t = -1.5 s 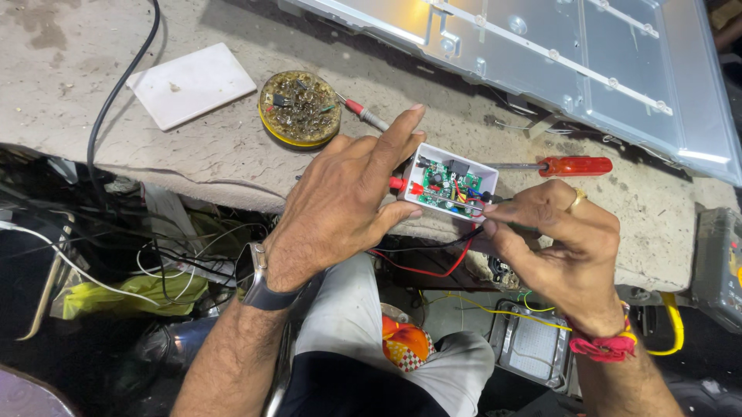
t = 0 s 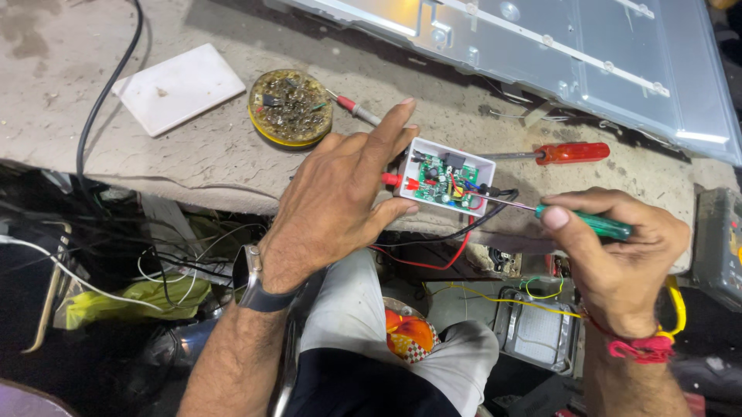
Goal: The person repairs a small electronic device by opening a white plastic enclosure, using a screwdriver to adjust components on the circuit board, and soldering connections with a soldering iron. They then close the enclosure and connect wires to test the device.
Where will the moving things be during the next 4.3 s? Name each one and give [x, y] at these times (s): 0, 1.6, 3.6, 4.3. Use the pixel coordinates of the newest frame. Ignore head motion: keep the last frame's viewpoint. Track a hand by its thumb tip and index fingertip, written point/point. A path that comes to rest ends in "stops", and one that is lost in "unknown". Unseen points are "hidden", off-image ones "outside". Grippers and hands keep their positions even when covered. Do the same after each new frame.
green-handled screwdriver: [562, 217] hidden hidden [615, 222]
left hand: [412, 217]/[401, 98] [139, 314]/[164, 279] [462, 186]/[455, 183] [503, 305]/[504, 277]
right hand: [556, 209]/[557, 205] [589, 322]/[582, 315] [453, 368]/[454, 361] [472, 347]/[467, 336]

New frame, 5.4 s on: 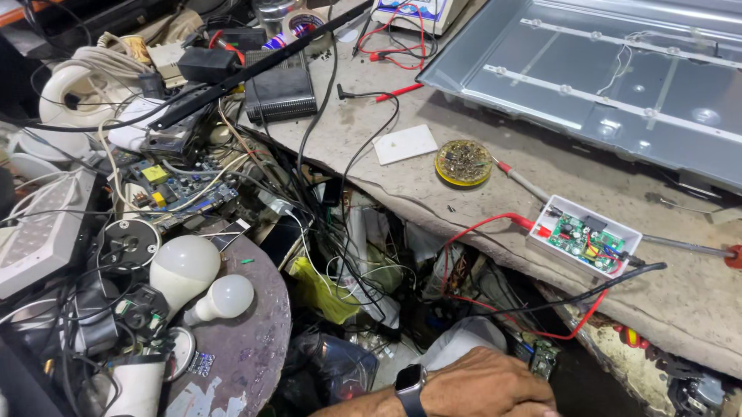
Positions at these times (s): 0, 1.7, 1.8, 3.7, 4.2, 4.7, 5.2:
round yellow flux tin: [464, 163] [454, 170] [444, 158] hidden outside stops
small green solder wire box: hidden hidden hidden hidden [502, 313] [488, 240] [496, 222]
left hand: outside/[533, 411] [474, 202]/[447, 178] [490, 218]/[461, 187] [539, 374]/[541, 366] [558, 329]/[548, 318] [536, 236]/[532, 219] [543, 213]/[539, 204]

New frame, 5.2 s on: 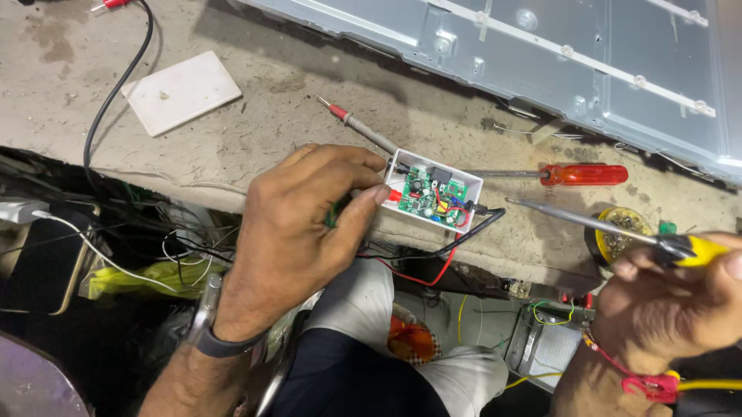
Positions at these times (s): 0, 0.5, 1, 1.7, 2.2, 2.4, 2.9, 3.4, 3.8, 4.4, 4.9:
yellow soldering iron: [672, 247] [650, 246] [598, 243] [587, 243] [585, 241] [588, 242] [590, 238] [585, 225] [581, 219] [581, 217] [588, 244]
left hand: [385, 193]/[379, 181] [384, 162]/[377, 151] [378, 165]/[383, 162] [385, 167]/[390, 157] [386, 165]/[384, 159] [384, 165]/[382, 159] [390, 157]/[380, 161] [382, 157]/[396, 152] [380, 161]/[393, 154] [388, 168]/[396, 160] [389, 164]/[385, 154]
right hand: [731, 270]/[680, 271] [684, 272]/[665, 246] [574, 249]/[592, 232] [557, 254]/[574, 240] [558, 254]/[577, 240] [560, 255]/[577, 240] [563, 250]/[582, 233] [567, 232]/[584, 216] [567, 231]/[583, 204] [558, 222]/[581, 203] [571, 243]/[599, 231]

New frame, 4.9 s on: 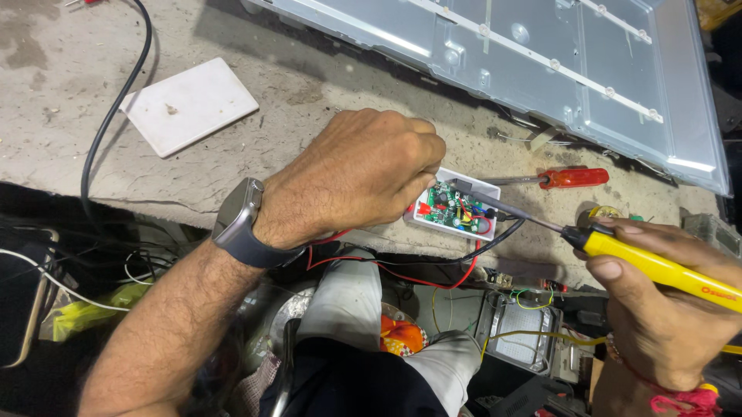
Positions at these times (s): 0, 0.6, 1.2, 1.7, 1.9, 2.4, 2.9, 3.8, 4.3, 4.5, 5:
yellow soldering iron: [612, 249] [594, 256] [598, 256] [599, 253] [600, 250] [587, 265] [621, 255] [609, 274] [586, 250] [627, 251] [619, 281]
left hand: [427, 181]/[419, 170] [426, 177]/[415, 172] [425, 178]/[415, 169] [425, 176]/[417, 167] [425, 178]/[416, 167] [422, 179]/[415, 170] [423, 178]/[417, 168] [426, 198]/[424, 182] [418, 200]/[420, 184] [466, 241]/[459, 225] outside
right hand: [598, 249]/[620, 237] [565, 253]/[594, 237] [575, 257]/[611, 240] [579, 260]/[613, 241] [581, 259]/[615, 239] [563, 270]/[594, 245] [619, 270]/[645, 258] [599, 280]/[624, 264] [577, 254]/[595, 236] [642, 271]/[648, 253] [634, 300]/[641, 282]

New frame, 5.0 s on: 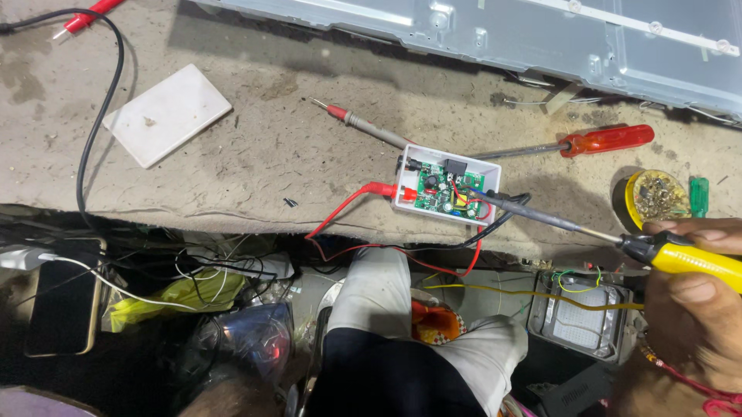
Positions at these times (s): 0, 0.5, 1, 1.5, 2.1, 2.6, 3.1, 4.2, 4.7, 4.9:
yellow soldering iron: [672, 255] [636, 254] [624, 252] [622, 260] [623, 261] [625, 261] [622, 260] [627, 262] stops
right hand: [692, 277]/[704, 256] [636, 272]/[654, 250] [614, 265]/[630, 242] [613, 287]/[632, 243] [612, 286]/[636, 241] [615, 286]/[641, 244] [612, 283]/[639, 239] [616, 283]/[643, 246] [625, 283]/[650, 239] [625, 281]/[652, 239]

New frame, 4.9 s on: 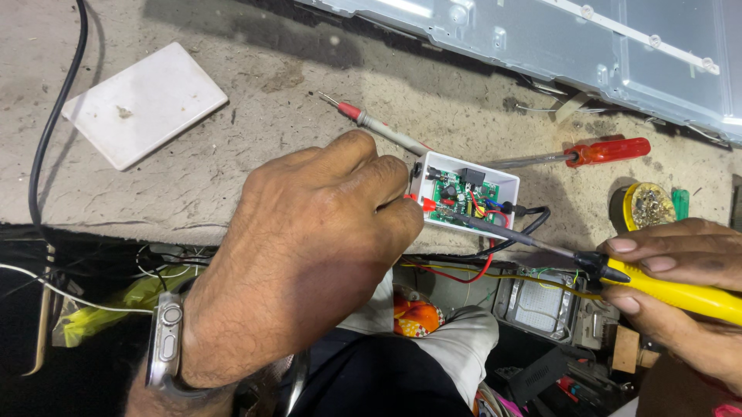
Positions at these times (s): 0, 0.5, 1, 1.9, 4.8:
yellow soldering iron: [630, 277] [630, 276] [630, 276] [632, 276] [731, 323]
left hand: [394, 224]/[390, 224] [397, 219]/[386, 227] [398, 218]/[400, 217] [397, 217]/[397, 216] [360, 248]/[330, 235]
right hand: [623, 293]/[656, 256] [621, 291]/[656, 255] [623, 291]/[656, 252] [619, 296]/[640, 263] [685, 279]/[695, 287]

